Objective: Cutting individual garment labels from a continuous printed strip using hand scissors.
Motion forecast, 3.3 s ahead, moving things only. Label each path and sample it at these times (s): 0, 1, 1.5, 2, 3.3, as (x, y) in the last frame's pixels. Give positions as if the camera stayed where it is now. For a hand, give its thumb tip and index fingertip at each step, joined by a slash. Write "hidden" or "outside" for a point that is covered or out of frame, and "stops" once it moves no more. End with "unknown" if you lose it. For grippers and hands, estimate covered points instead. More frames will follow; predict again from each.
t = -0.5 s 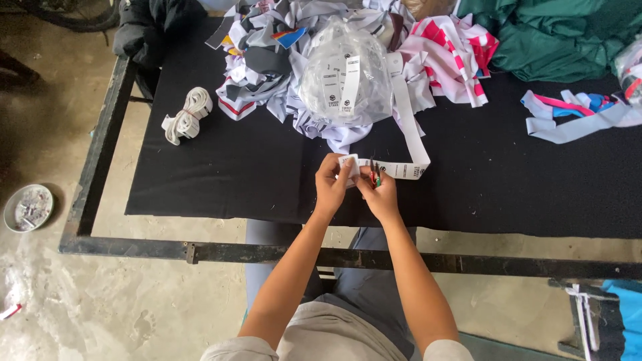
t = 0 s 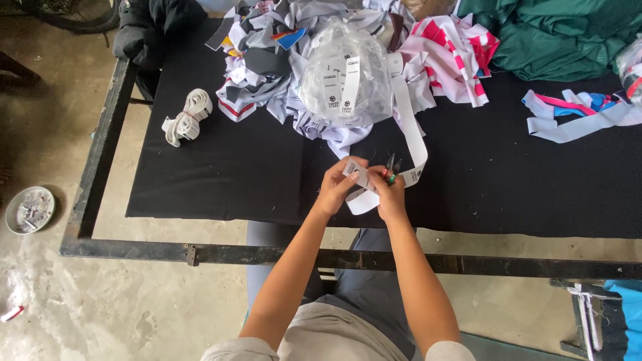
small red and green hand scissors: (390, 171) (389, 172) (389, 172) (378, 176) (352, 190)
left hand: (360, 177)/(366, 165) (356, 173)/(359, 164) (344, 167)/(359, 163) (360, 166)/(360, 164) (347, 161)/(342, 147)
right hand: (365, 170)/(365, 171) (365, 175)/(364, 176) (363, 174)/(363, 176) (359, 175)/(360, 178) (353, 181)/(355, 159)

